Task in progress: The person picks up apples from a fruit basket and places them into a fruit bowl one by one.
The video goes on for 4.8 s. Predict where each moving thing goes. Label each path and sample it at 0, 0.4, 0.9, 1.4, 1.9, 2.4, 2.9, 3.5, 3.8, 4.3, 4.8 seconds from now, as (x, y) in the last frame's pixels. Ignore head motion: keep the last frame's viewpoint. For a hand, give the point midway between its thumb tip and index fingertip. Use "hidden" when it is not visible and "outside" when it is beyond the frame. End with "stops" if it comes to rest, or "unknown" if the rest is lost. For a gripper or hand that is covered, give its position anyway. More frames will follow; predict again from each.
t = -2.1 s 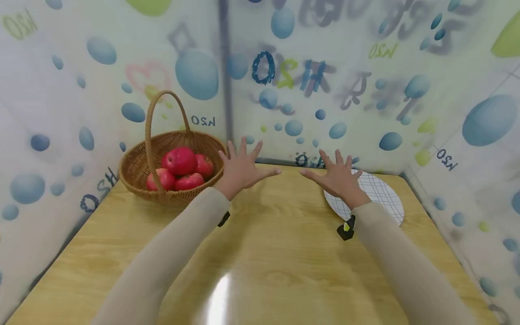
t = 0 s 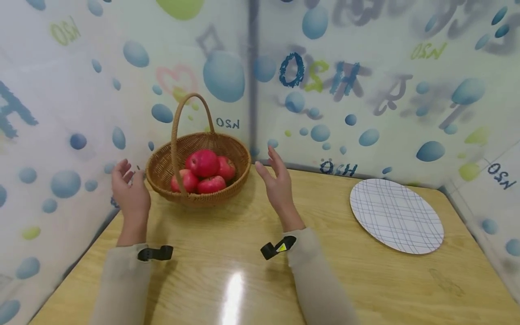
wicker basket with handle: (198, 168) (198, 168) (198, 168) (200, 167) (200, 168) (209, 168) (218, 169) (233, 171) (240, 172) (251, 175) (263, 177)
left hand: (127, 163) (127, 164) (137, 165) (140, 167) (142, 168) (152, 167) (161, 169) (176, 170) (183, 172) (195, 173) (208, 176)
right hand: (259, 154) (255, 158) (242, 168) (241, 169) (242, 170) (251, 170) (260, 173) (276, 176) (284, 178) (296, 181) (309, 184)

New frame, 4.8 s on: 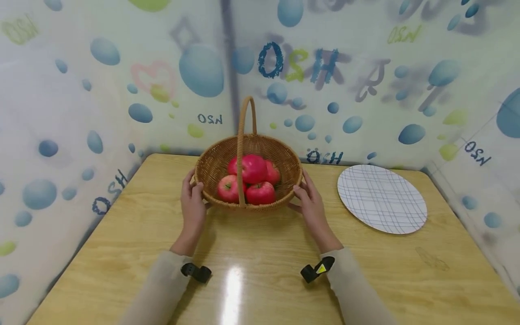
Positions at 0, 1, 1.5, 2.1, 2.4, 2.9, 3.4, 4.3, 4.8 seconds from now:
wicker basket with handle: (249, 172) (278, 170) stops
deep red apple: (253, 169) (253, 169) (253, 169) (253, 169) (253, 169) (253, 169) (253, 169) (279, 167) (280, 166)
left hand: (192, 175) (224, 171) (218, 163) (224, 164) stops
right hand: (296, 176) (325, 175) (326, 174) (325, 174) (333, 171) (322, 161) (295, 156) (270, 163) (271, 165)

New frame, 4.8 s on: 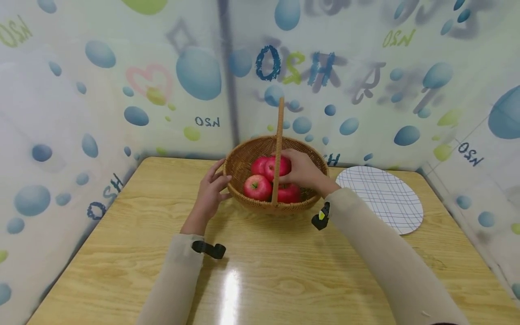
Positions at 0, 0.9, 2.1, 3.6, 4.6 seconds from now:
deep red apple: (278, 168) (293, 162) (347, 160) (352, 176) (350, 180)
right hand: (269, 168) (284, 161) (345, 152) (354, 169) (350, 173)

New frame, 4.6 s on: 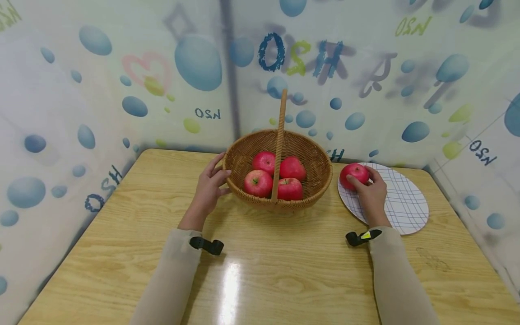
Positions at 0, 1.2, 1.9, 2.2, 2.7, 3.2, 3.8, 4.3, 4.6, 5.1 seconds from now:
right hand: (355, 170) (359, 167) (354, 152) (337, 148) (300, 151) (283, 167) (277, 185) (276, 189) (277, 190) (281, 177)

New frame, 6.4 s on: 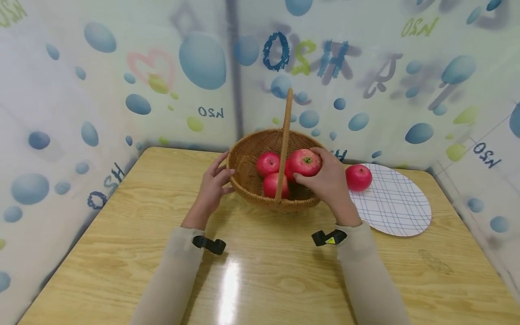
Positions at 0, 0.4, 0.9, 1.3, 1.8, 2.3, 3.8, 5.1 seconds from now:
red apple with green stem: (305, 164) (320, 160) (353, 164) (373, 162) (392, 165) (397, 171) (388, 182) (387, 182)
right hand: (299, 162) (316, 156) (346, 159) (368, 157) (387, 159) (393, 164) (385, 176) (399, 154)

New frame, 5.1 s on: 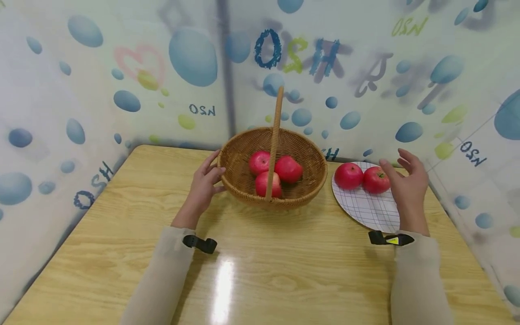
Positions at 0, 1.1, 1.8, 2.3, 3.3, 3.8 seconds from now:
red apple with yellowish top: (268, 185) (268, 185) (267, 185) (266, 185) (265, 178) (284, 163)
right hand: (389, 153) (272, 163) (263, 186) (259, 184) (261, 182) (274, 163)

